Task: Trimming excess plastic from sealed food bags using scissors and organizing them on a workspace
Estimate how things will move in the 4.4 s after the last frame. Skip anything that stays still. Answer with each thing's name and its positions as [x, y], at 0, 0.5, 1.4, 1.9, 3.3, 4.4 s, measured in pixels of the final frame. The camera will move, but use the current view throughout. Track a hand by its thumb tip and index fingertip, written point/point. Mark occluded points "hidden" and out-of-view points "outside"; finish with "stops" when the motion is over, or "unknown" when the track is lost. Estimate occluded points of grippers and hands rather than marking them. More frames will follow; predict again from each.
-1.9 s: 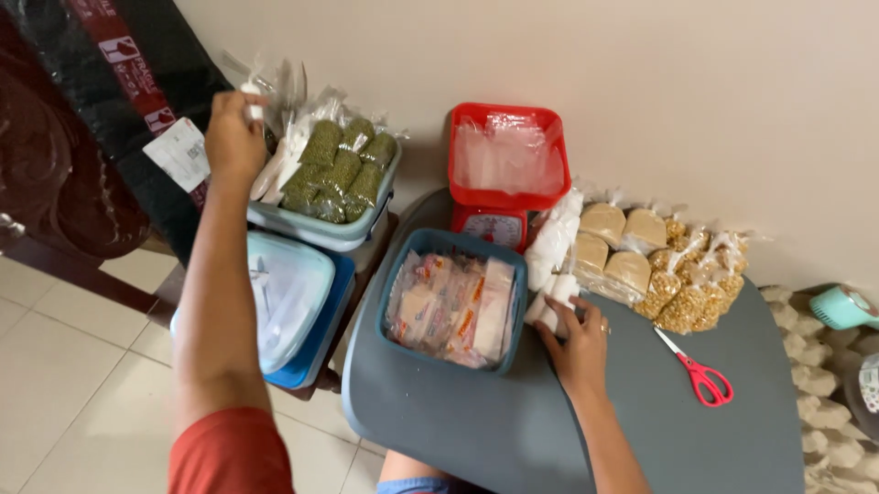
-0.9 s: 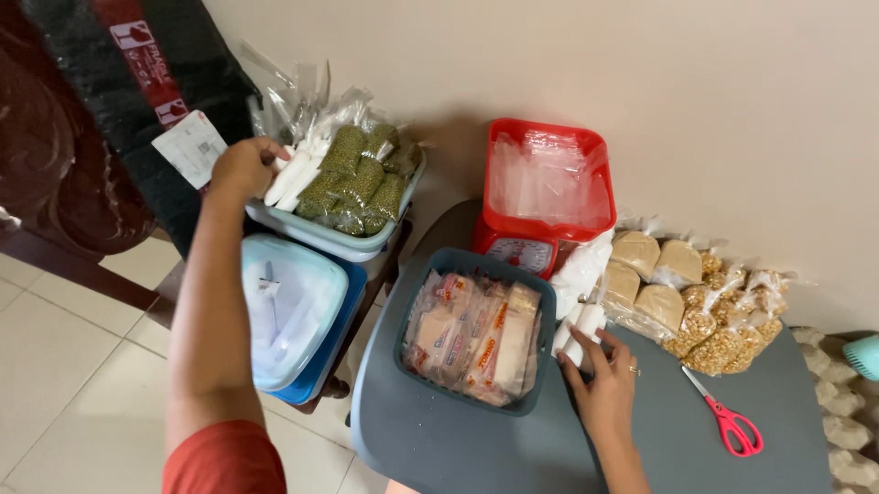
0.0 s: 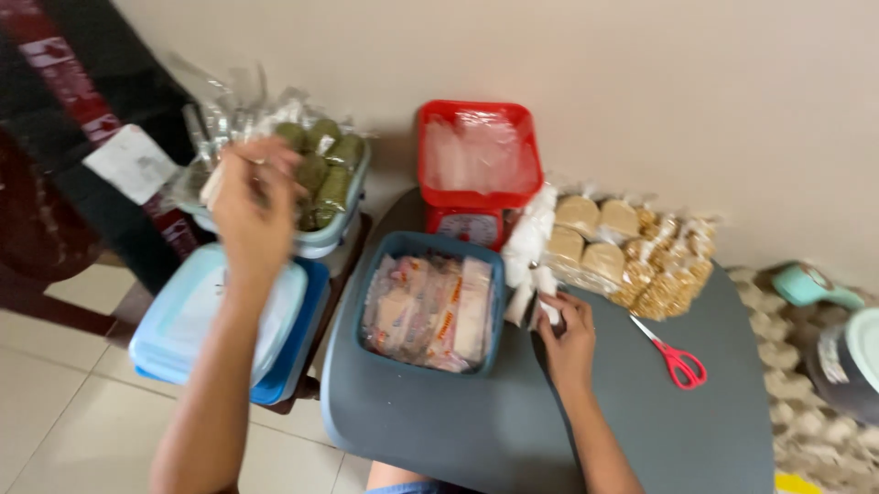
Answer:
small white powder packet: [548, 294] [577, 287] [441, 172] [212, 126] [228, 178] [228, 178]
small white powder packet: [536, 302] [536, 302] [536, 302] [536, 302] [554, 303] [602, 284]
left hand: [273, 160]/[285, 162] [569, 299]/[560, 277] [419, 179]/[433, 179] [213, 129]/[202, 118] [373, 175]/[365, 148] [618, 281]/[606, 255]
right hand: [541, 314]/[543, 301] [592, 312]/[599, 294] [549, 318]/[556, 316] [546, 311]/[554, 301] [551, 315]/[555, 301] [585, 304]/[591, 292]

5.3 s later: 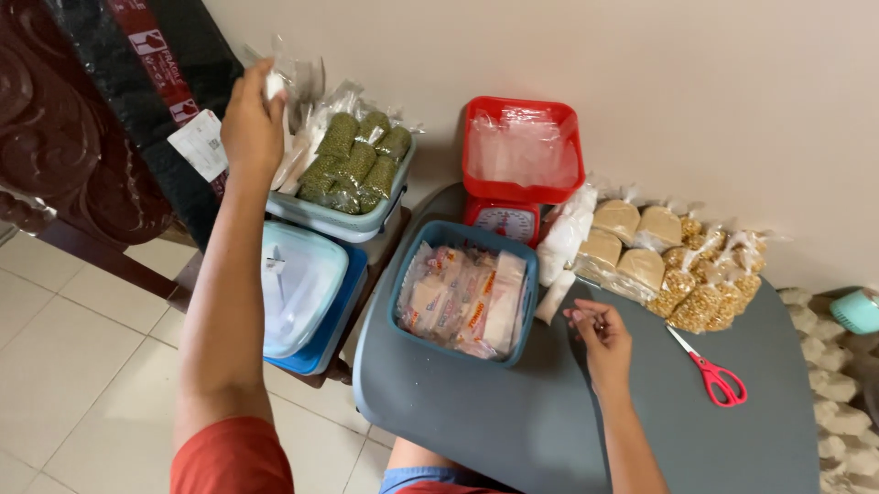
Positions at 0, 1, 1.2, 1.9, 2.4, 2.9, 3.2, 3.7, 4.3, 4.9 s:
small white powder packet: [275, 89] [281, 144] [277, 147] [269, 154] stops
small white powder packet: [554, 296] [554, 296] [554, 296] [553, 289] [583, 298] [599, 286] [598, 287] [579, 274] [325, 123] [277, 134]
left hand: [276, 96]/[272, 63] [288, 146]/[268, 125] [289, 150]/[273, 138] [294, 145]/[265, 133] [363, 151]/[331, 109] [606, 290]/[597, 257] [620, 282]/[614, 273] [593, 269]/[585, 257] [317, 112]/[321, 105] [272, 137]/[270, 135]
right hand: [579, 313]/[579, 305] [575, 310]/[574, 302] [576, 311]/[575, 302] [538, 312]/[545, 289] [586, 314]/[592, 310] [612, 311]/[620, 297] [606, 311]/[608, 293] [587, 315]/[584, 301] [583, 308]/[581, 300] [574, 305]/[568, 300]

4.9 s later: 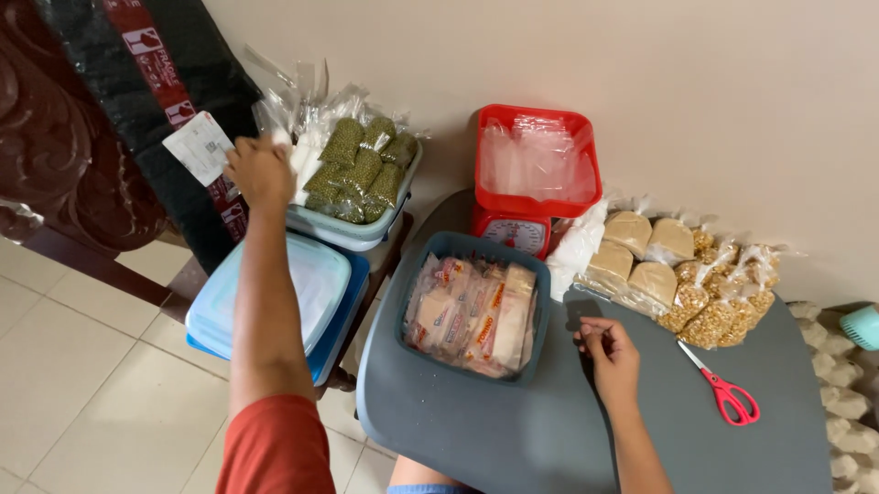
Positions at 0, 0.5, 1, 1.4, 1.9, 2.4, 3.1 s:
small white powder packet: [280, 144] [287, 150] [281, 160] [276, 168] stops
red-handled scissors: [724, 390] [724, 390] [724, 390] [724, 390] [724, 390] [717, 387] [501, 347]
left hand: [275, 147]/[273, 145] [287, 144]/[268, 136] [345, 151]/[319, 109] [620, 376]/[606, 359] [646, 369]/[656, 357] [629, 380]/[643, 372] [622, 379]/[628, 369]
right hand: [589, 327]/[583, 322] [584, 327]/[580, 320] [583, 331]/[592, 336] [638, 335]/[631, 336] [686, 383]/[680, 385] [712, 395]/[738, 381] [498, 328]/[499, 317]

